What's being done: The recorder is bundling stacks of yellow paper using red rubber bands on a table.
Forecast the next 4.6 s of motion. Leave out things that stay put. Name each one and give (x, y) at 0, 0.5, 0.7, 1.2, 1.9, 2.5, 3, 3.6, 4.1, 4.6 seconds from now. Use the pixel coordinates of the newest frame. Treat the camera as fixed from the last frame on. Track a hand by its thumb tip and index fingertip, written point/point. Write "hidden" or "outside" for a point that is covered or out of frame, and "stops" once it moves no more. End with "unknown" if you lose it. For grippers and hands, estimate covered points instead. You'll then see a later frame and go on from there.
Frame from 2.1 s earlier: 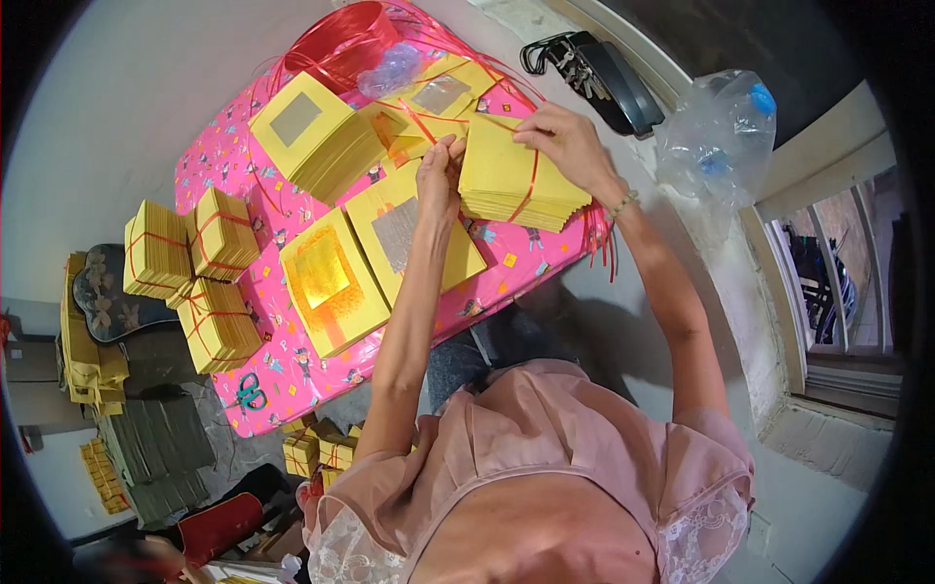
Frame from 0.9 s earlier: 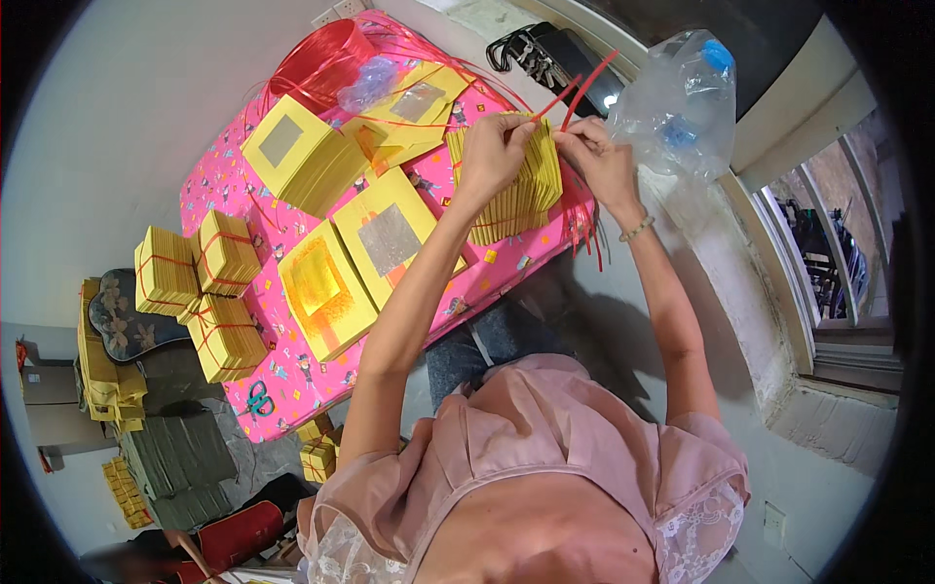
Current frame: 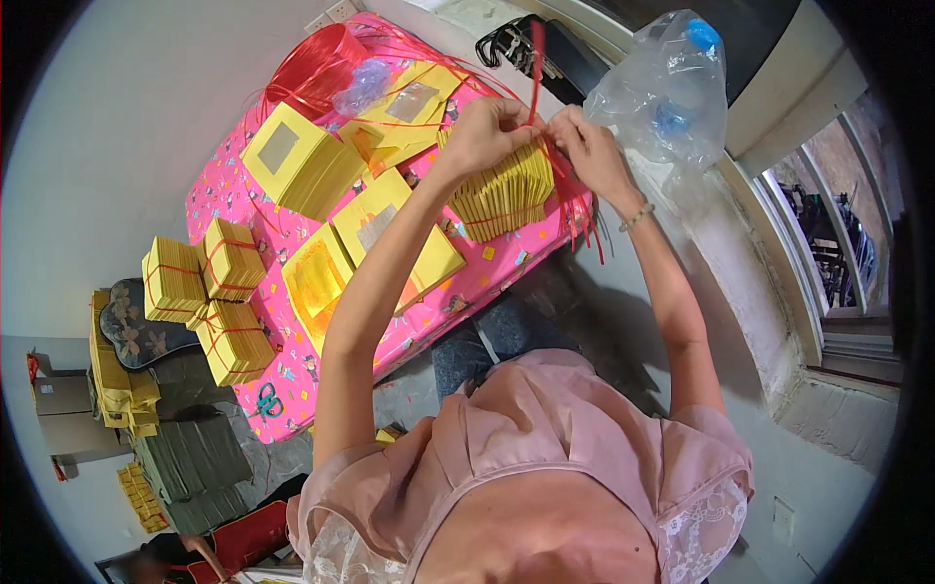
red tying ribbon: (536, 123) (539, 135) (538, 138) (529, 130) (533, 128) (525, 120) (530, 126) (535, 137) (524, 132) (524, 139)
left hand: (534, 131)/(537, 128) (528, 134)/(537, 122) (526, 135)/(533, 124) (503, 134)/(503, 130) (519, 124)/(514, 126) (538, 131)/(531, 128) (532, 123)/(530, 130) (519, 139)/(529, 130) (513, 135)/(518, 126) (501, 152)/(504, 145)
right hand: (554, 125)/(554, 128) (539, 124)/(537, 126) (541, 115)/(555, 112) (554, 128)/(569, 128) (556, 129)/(570, 130) (536, 111)/(546, 108) (548, 122)/(549, 130) (533, 134)/(523, 126) (531, 131)/(522, 130) (543, 137)/(547, 129)

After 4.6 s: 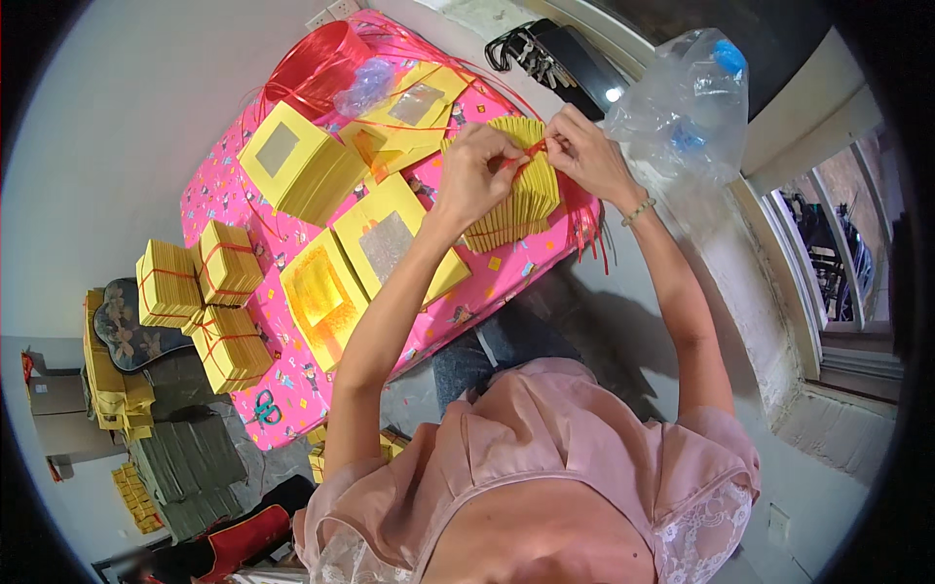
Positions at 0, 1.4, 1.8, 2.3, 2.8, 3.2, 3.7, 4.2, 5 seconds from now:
bundle of folded yellow paper: (508, 187) (501, 190) (495, 188) (496, 201) (483, 193) (487, 192) (494, 193) (484, 200) (498, 196)
red tying ribbon: (535, 149) (532, 163) (521, 158) (512, 208) (501, 168) (511, 181) (493, 183) (480, 199) (502, 199)
left hand: (511, 162)/(515, 155) (498, 144)/(496, 132) (451, 130)/(435, 111) (483, 179)/(451, 138) (437, 168)/(399, 145) (438, 181)/(438, 168) (495, 248)/(444, 197) (460, 203)/(437, 187) (457, 179)/(429, 165)
right hand: (554, 147)/(558, 138) (511, 134)/(503, 132) (498, 130)/(501, 103) (475, 161)/(468, 122) (481, 137)/(482, 100) (509, 171)/(511, 142) (548, 230)/(554, 168) (495, 191)/(492, 146) (518, 188)/(523, 157)

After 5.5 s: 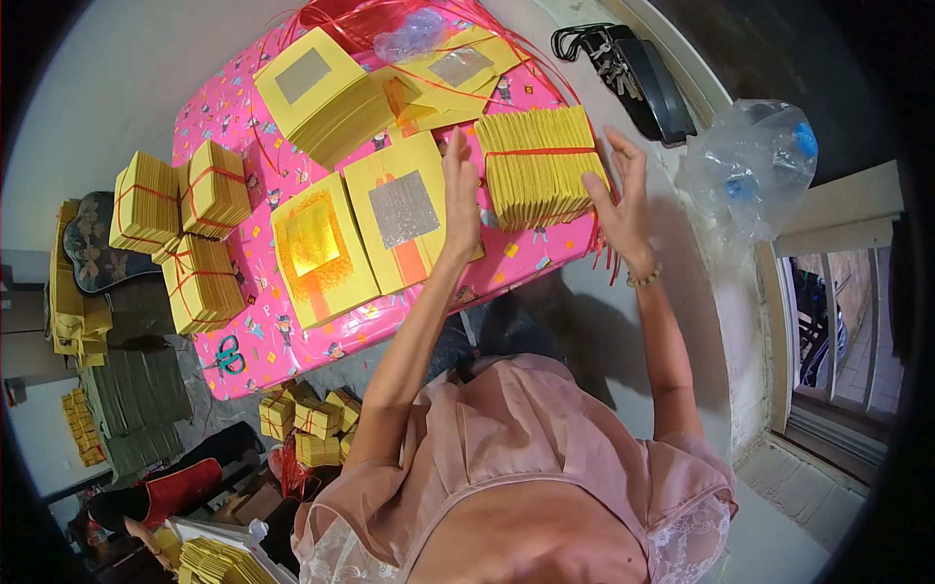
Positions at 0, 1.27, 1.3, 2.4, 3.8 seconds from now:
bundle of folded yellow paper: (541, 166) (546, 167) (551, 167) (551, 166) (271, 228)
red tying ribbon: (541, 150) (541, 153) (547, 152) (552, 152) (251, 213)
left hand: (464, 159)/(454, 131) (496, 112)/(508, 111) (501, 109)/(512, 109) (494, 136)/(473, 138) (246, 295)/(277, 248)
right hand: (581, 178)/(608, 132) (568, 112)/(556, 88) (582, 106)/(571, 83) (619, 145)/(586, 136) (318, 214)/(328, 191)

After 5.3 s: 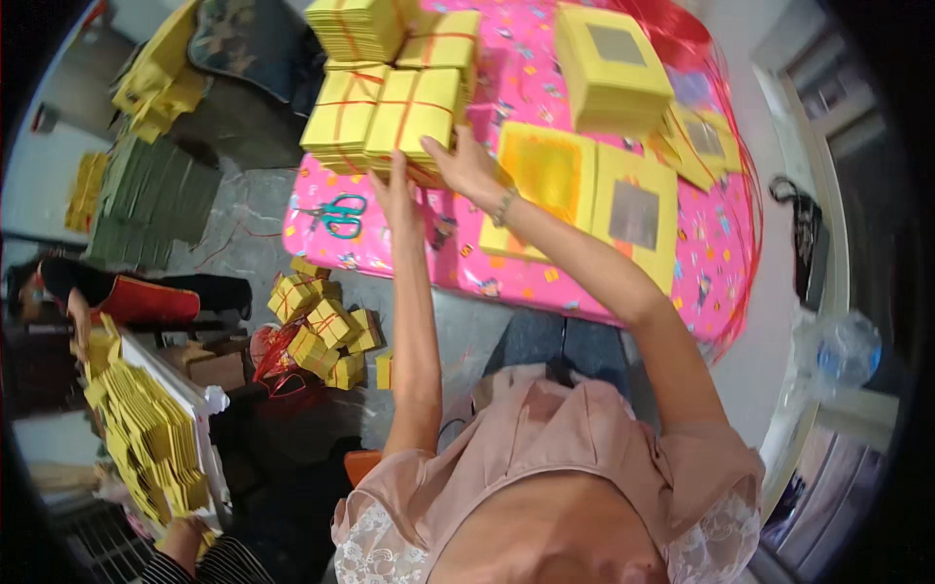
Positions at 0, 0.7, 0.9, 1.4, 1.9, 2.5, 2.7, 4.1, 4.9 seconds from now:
red tying ribbon: (413, 102) (442, 97) stops
yellow paper sheets with silver foil: (634, 215) (634, 215) (634, 215) (634, 215) (634, 215) (634, 215) (634, 215) (635, 216) (637, 182)
left hand: (399, 157)/(373, 166) (521, 203)/(512, 180) (591, 271)/(599, 243) (592, 279)/(608, 256) (594, 283)/(606, 258) (593, 282)/(606, 257) (593, 282)/(606, 257) (605, 261)/(601, 255) (643, 238)/(658, 194)
right hand: (422, 142)/(452, 132) (650, 252)/(650, 234) (647, 289)/(653, 257) (648, 294)/(653, 262) (622, 152)/(619, 142) (628, 165)/(620, 146) (651, 265)/(652, 244) (657, 284)/(663, 263) (664, 183)/(666, 185)

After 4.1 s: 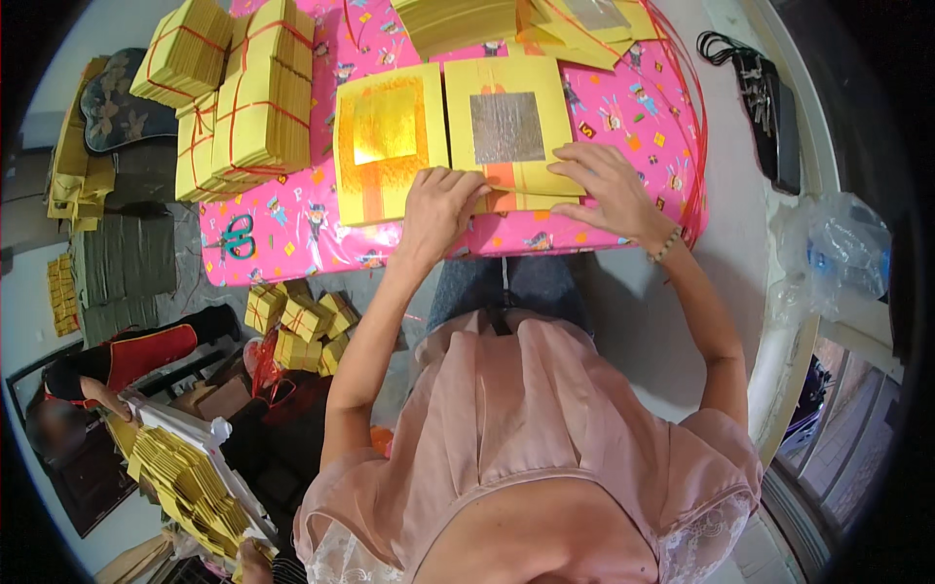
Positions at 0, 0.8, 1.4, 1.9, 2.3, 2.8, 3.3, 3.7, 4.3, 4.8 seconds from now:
yellow paper sheets with silver foil: (507, 127) (509, 86) (507, 89) (506, 93) (500, 90) (503, 90) (502, 91) (501, 79) (548, 129) (625, 142)
left hand: (485, 191)/(478, 186) (531, 148)/(529, 92) (541, 152)/(524, 97) (545, 160)/(523, 99) (544, 160)/(524, 101) (540, 166)/(521, 102) (529, 162)/(499, 101) (508, 125)/(500, 94) (529, 162)/(542, 125) (515, 216)/(512, 175)
right hand: (564, 197)/(563, 171) (545, 75)/(555, 77) (521, 55)/(530, 33) (501, 69)/(494, 60) (517, 80)/(506, 60) (540, 163)/(533, 116) (541, 153)/(530, 115) (537, 116)/(534, 100) (603, 142)/(601, 126) (664, 164)/(672, 149)

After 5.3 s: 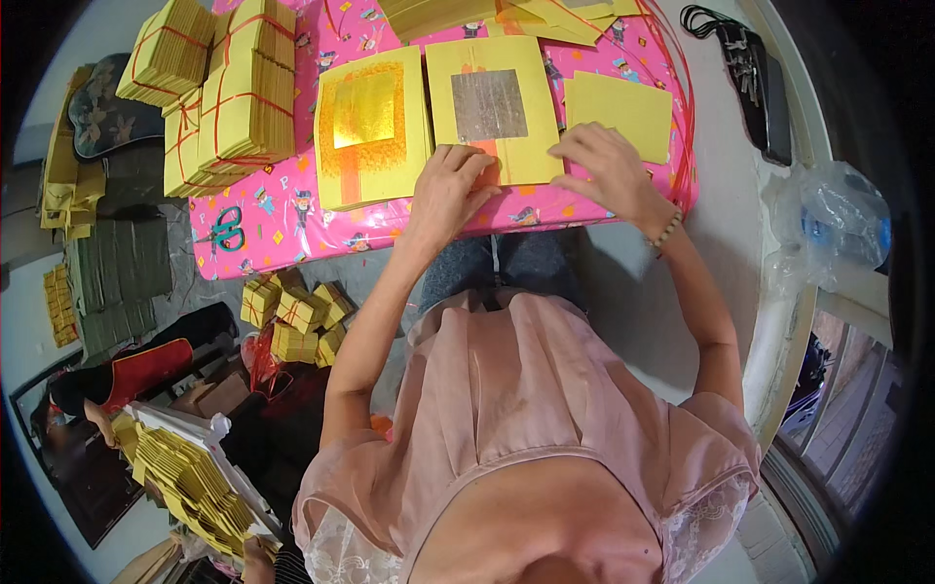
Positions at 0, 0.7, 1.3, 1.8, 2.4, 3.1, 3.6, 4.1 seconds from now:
yellow paper sheets with silver foil: (489, 107) (488, 104) (488, 96) (494, 63) (487, 54) stops
left hand: (492, 191)/(489, 162) (483, 185)/(482, 169) (482, 161)/(483, 153) (510, 146)/(515, 100) (522, 121)/(509, 67) stops
right hand: (570, 170)/(569, 144) (553, 164)/(560, 159) (553, 150)/(559, 147) (542, 60)/(552, 66) (516, 37)/(529, 40) (521, 36)/(530, 37) (519, 36)/(529, 36) (527, 107)/(526, 92)

